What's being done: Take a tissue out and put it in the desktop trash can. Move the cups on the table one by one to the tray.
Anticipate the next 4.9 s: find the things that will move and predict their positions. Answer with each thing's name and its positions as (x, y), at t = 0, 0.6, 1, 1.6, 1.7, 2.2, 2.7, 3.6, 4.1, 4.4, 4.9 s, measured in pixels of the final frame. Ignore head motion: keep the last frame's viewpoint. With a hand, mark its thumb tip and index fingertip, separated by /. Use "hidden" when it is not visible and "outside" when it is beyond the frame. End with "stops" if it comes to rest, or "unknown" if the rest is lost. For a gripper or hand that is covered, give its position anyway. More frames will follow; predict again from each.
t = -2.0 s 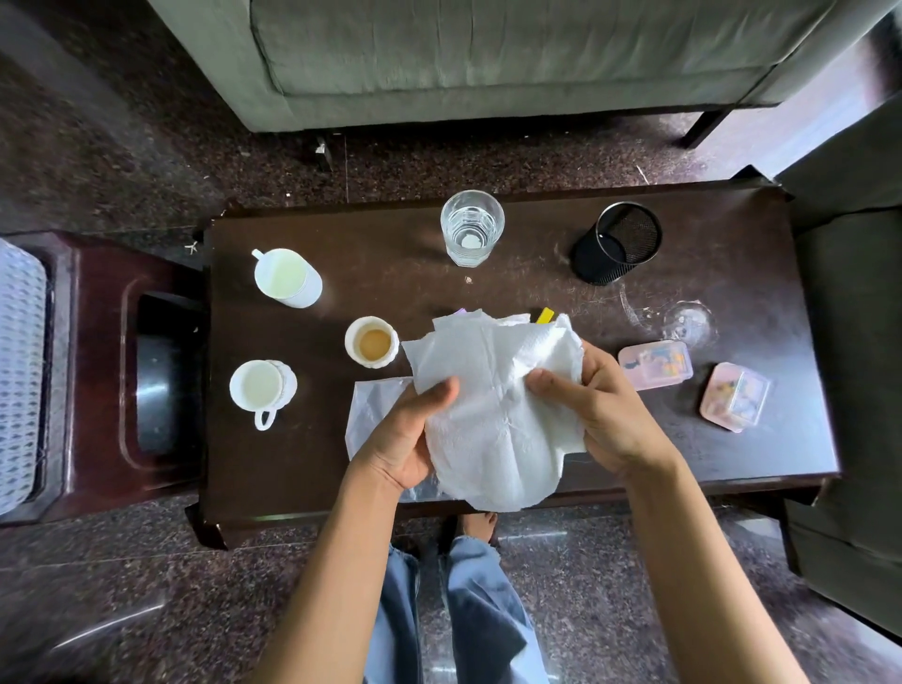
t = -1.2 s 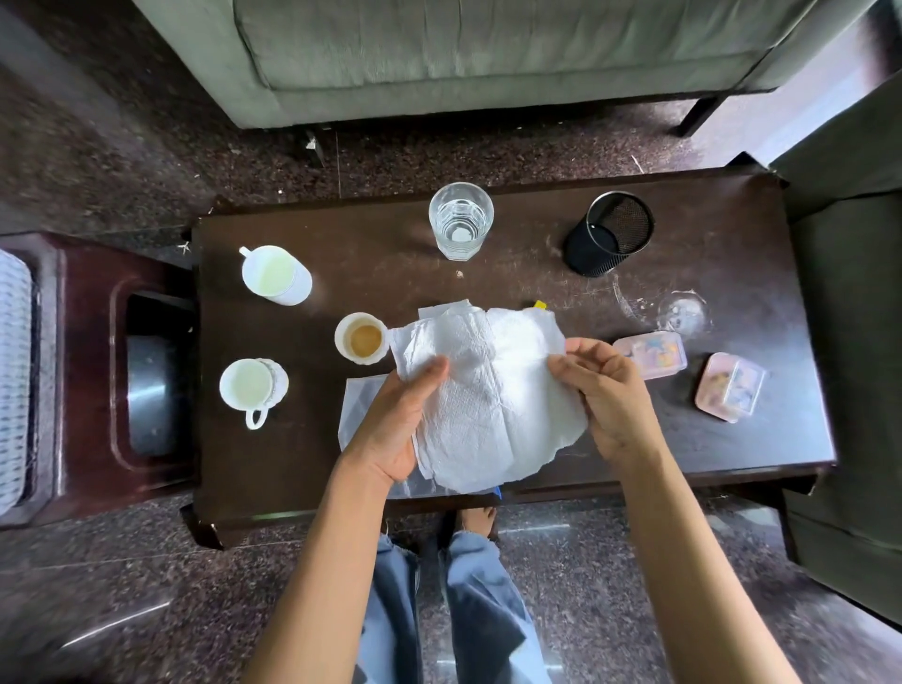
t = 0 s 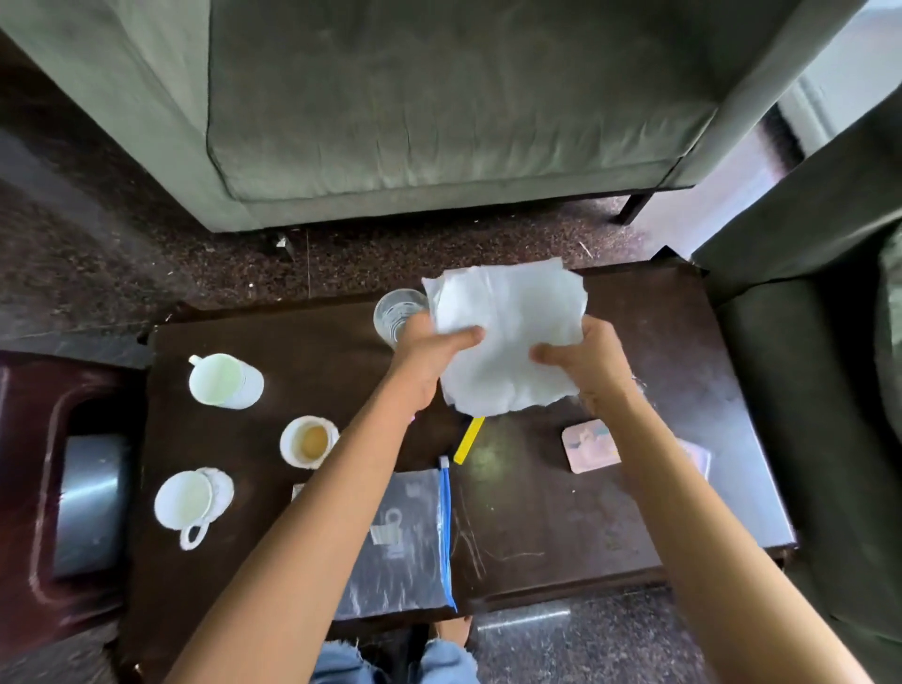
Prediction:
white paper tissues: (507, 333) (580, 284) (559, 290) (553, 308) (553, 307) (567, 313) stops
tall white mug: (225, 381) (225, 381) (225, 381) (225, 381) (225, 381) (225, 381) (225, 381) (215, 380) outside outside outside
left hand: (486, 331)/(477, 316) (553, 294)/(553, 285) (535, 310)/(530, 319) (543, 314)/(528, 315) (546, 314)/(529, 316) (475, 307)/(472, 318) (237, 377)/(245, 378) (82, 421)/(98, 424) outside outside outside
right hand: (527, 355)/(540, 336) (572, 304)/(580, 303) (551, 319)/(566, 319) (564, 320)/(581, 313) (562, 321)/(579, 312) (553, 341)/(572, 313) (306, 388)/(296, 358) (197, 400)/(217, 351) outside outside outside

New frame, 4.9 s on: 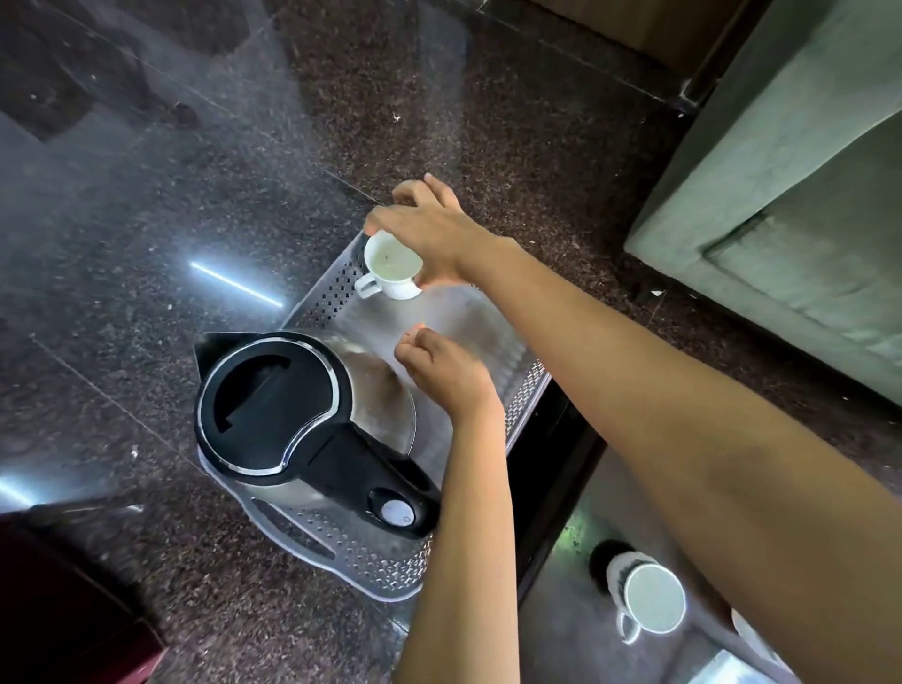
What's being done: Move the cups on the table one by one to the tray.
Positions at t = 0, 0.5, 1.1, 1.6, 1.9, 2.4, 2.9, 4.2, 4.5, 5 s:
white textured cup: (647, 592) (647, 592) (647, 592) (647, 592) (642, 588) (580, 334) (450, 309) (446, 301) stops
white cup with tea: (753, 635) (753, 635) (753, 635) (753, 635) (753, 635) (753, 635) (753, 635) (753, 635) (775, 626) (766, 593)
left hand: (421, 334)/(425, 329) (433, 335)/(433, 329) (645, 444)/(656, 433) (641, 582)/(643, 565) (613, 570)/(618, 550) (501, 397)/(495, 389) (462, 358)/(456, 358) (742, 564)/(744, 556) (756, 617)/(752, 609) (723, 551)/(723, 540)
right hand: (419, 284)/(377, 234) (431, 272)/(392, 195) (698, 444)/(713, 397) (684, 641)/(635, 564) (659, 617)/(623, 554) (573, 384)/(562, 289) (463, 342)/(447, 259) (820, 609)/(849, 550) (761, 681)/(809, 625) (760, 631)/(794, 575)

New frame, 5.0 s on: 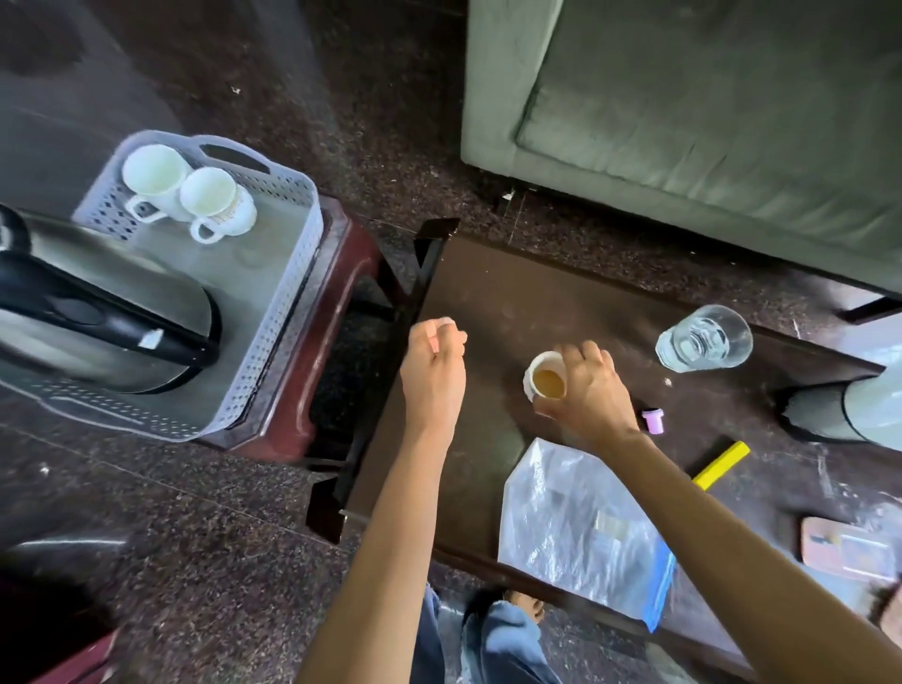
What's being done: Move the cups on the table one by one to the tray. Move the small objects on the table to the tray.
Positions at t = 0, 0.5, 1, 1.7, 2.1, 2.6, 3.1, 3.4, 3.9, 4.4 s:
white cup with tea: (547, 378) (298, 186) (275, 216) stops
yellow stick clip: (720, 465) (720, 465) (720, 465) (720, 465) (720, 465) (720, 465) (718, 461) (732, 449) (483, 249) (174, 216)
left hand: (446, 325)/(455, 322) (215, 223)/(228, 234) (241, 249)/(244, 248) (273, 217)/(268, 209) (479, 277)/(478, 268) (638, 434)/(635, 425) (625, 450)/(626, 441) (590, 420)/(592, 412) (401, 312)/(402, 301) (244, 282)/(245, 272)
right hand: (534, 402)/(557, 353) (313, 213)/(268, 158) (298, 206)/(232, 181) (322, 169)/(279, 95) (545, 272)/(542, 220) (683, 462)/(681, 440) (687, 478)/(721, 480) (717, 471)/(718, 480) (505, 286)/(500, 270) (204, 187)/(205, 191)

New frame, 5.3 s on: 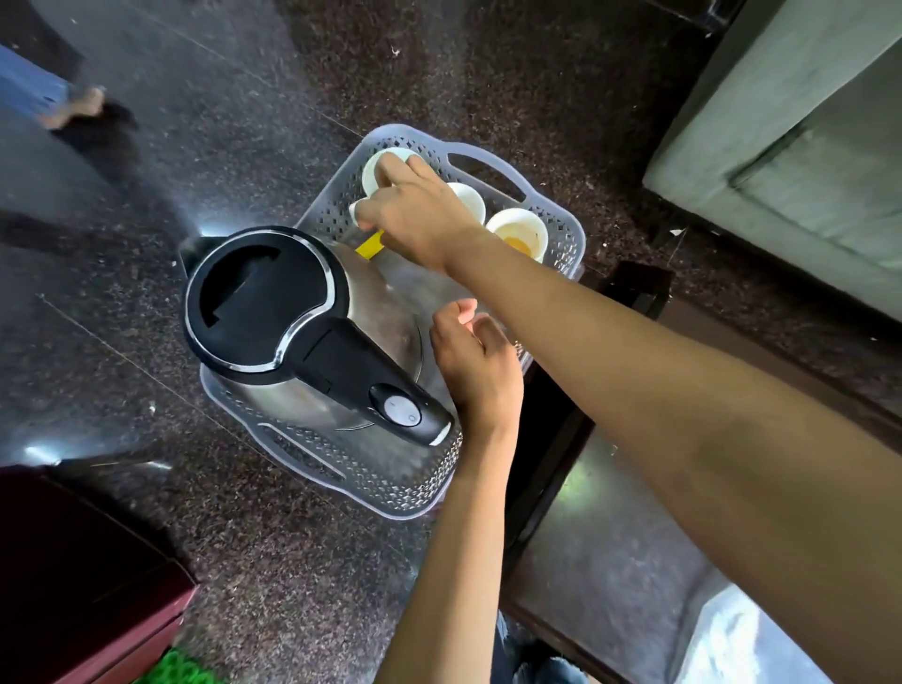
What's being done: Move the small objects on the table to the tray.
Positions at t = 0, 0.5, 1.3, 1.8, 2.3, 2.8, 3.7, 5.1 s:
small purple clip: hidden hidden (896, 596) (869, 558) (792, 315) (438, 201) (355, 238) hidden
left hand: (476, 319)/(471, 305) (589, 343)/(587, 319) (849, 596)/(846, 583) (821, 565)/(813, 547) (655, 368)/(632, 346) (482, 294)/(459, 279) (463, 287)/(451, 279) outside
right hand: (390, 218)/(371, 224) (617, 238)/(610, 232) outside (884, 573)/(879, 571) (815, 330)/(797, 326) (458, 208)/(452, 189) (360, 224)/(360, 216) outside

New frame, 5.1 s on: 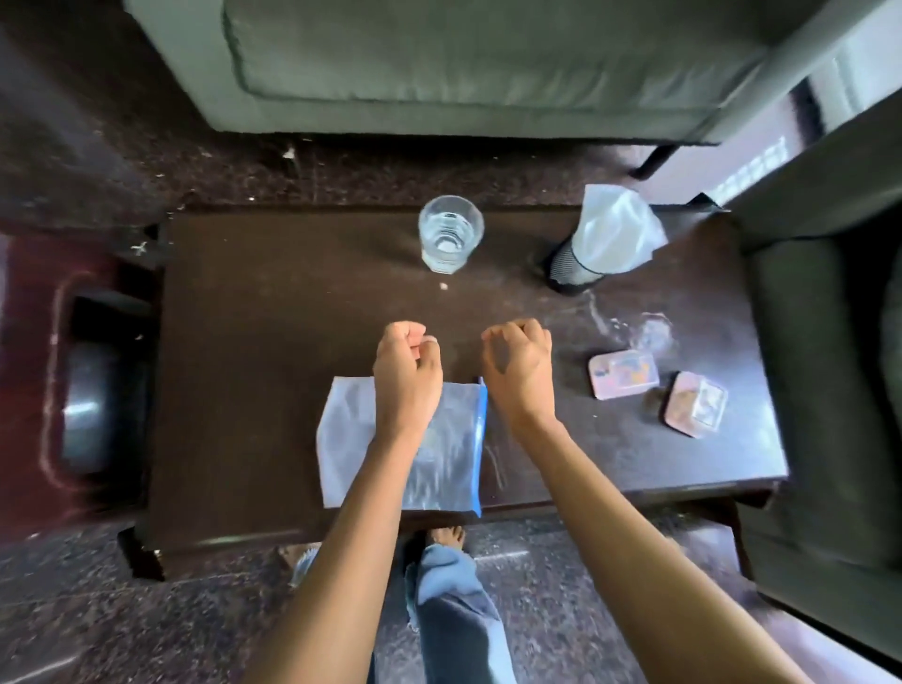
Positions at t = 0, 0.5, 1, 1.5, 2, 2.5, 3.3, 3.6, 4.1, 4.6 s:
small pink-lidded box: (623, 374) (615, 370) (600, 352) (583, 374) (583, 374) (583, 374) (573, 373) (522, 320) (110, 205) outside
small pink-lidded box: (695, 405) (695, 405) (695, 405) (695, 405) (699, 393) (650, 394) (660, 393) stops
left hand: (424, 336)/(420, 326) (523, 357)/(520, 348) (523, 354)/(518, 344) (552, 368)/(547, 356) (585, 383)/(579, 372) (584, 384)/(578, 373) (523, 347)/(519, 339) (422, 315)/(420, 305) (82, 319)/(82, 307) outside
right hand: (494, 349)/(486, 340) (611, 401)/(612, 353) (584, 375)/(620, 342) (578, 413)/(620, 372) (691, 390)/(718, 388) (704, 392)/(667, 407) (565, 397)/(591, 352) (515, 346)/(544, 297) (125, 246)/(114, 163) outside

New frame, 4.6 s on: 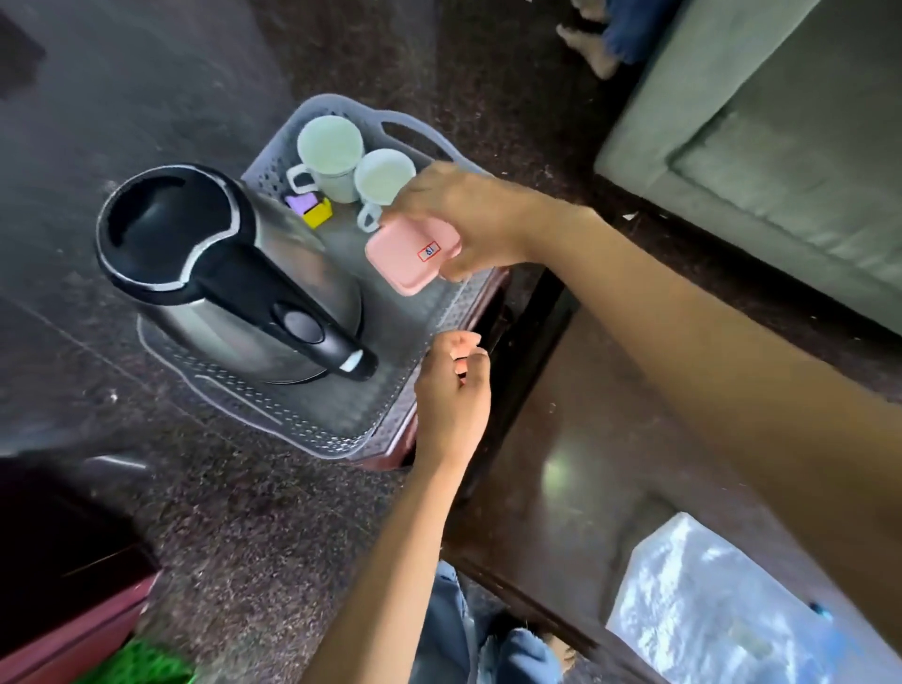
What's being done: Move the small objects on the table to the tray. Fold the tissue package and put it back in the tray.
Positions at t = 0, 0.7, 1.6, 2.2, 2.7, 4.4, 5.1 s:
small pink-lidded box: (413, 251) (422, 288) hidden hidden hidden (426, 323) hidden
small pink-lidded box: outside outside outside outside outside (433, 277) hidden
left hand: (472, 355)/(476, 345) (478, 349)/(483, 336) (878, 562)/(882, 552) outside (850, 526)/(847, 516) (504, 373)/(510, 364) (692, 564)/(704, 520)
right hand: (448, 269)/(388, 221) (446, 253)/(385, 249) outside outside outside (476, 255)/(464, 164) (721, 593)/(743, 553)

